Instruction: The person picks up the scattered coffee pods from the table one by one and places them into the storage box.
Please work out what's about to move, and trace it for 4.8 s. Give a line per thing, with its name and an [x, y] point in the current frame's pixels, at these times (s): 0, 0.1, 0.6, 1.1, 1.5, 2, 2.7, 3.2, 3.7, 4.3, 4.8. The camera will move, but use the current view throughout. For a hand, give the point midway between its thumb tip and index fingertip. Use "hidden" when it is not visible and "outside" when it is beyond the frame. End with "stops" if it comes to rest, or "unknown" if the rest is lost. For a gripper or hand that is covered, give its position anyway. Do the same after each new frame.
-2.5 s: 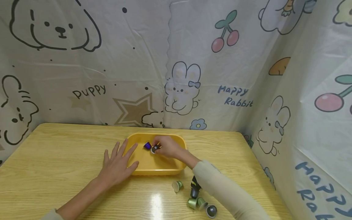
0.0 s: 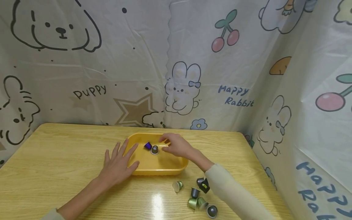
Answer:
blue-grey coffee pod: [200, 182] [200, 182] [200, 182] [200, 182] [200, 182] [200, 182] [201, 182] [201, 181] [201, 181] [201, 179] [201, 169]
right hand: [161, 145] [163, 144] [178, 145] [194, 152] [200, 162] [200, 171] [198, 176] [197, 178] [197, 180] [197, 179] [198, 169]

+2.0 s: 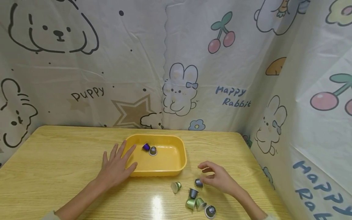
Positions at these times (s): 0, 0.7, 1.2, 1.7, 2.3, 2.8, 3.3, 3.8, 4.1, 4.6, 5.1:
blue-grey coffee pod: [199, 183] [199, 182] [199, 182] [199, 181] [200, 179] [199, 169] [197, 159] [189, 150] [183, 148] [173, 145] [168, 146]
right hand: [198, 171] [196, 177] [195, 178] [195, 181] [196, 180] [196, 169] [194, 160] [186, 151] [180, 148] [171, 146] [166, 146]

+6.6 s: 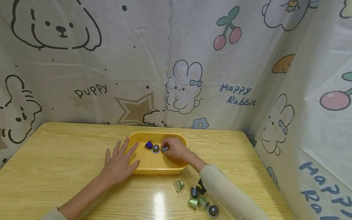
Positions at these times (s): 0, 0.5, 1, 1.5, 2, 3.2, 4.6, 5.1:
right hand: [165, 149] [163, 149] [163, 149] [164, 147] [169, 146] [196, 169] [206, 206] [207, 207]

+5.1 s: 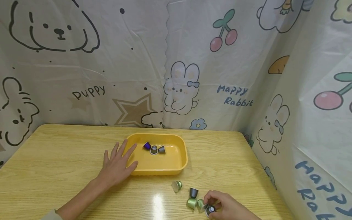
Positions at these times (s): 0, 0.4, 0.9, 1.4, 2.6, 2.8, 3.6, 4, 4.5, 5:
black coffee pod with silver rim: [211, 210] [211, 211] [213, 211] [216, 209] [202, 170] [198, 166] [181, 147] [174, 146] [171, 146] [169, 146]
right hand: [205, 207] [206, 207] [209, 208] [213, 205] [199, 168] [196, 164] [179, 146] [173, 144] [169, 145] [167, 146]

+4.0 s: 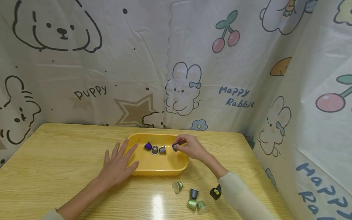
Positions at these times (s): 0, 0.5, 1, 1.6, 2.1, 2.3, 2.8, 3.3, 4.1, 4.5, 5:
right hand: [174, 145] [170, 146] [168, 147] [168, 148] [168, 149] [168, 150] [168, 150] [168, 150] [169, 148] [177, 143] [192, 153]

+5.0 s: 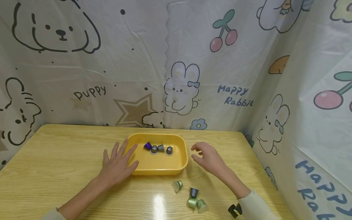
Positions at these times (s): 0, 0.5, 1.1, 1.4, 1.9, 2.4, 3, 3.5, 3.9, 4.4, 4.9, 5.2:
light green coffee pod: [202, 205] [202, 205] [202, 205] [202, 205] [202, 206] [202, 206] [203, 207] [206, 202] [206, 190] [199, 178] [194, 166] [189, 160]
right hand: [191, 152] [200, 171] [202, 193] [201, 197] [200, 202] [201, 203] [200, 203] [203, 197] [203, 188] [197, 177] [192, 165] [187, 160]

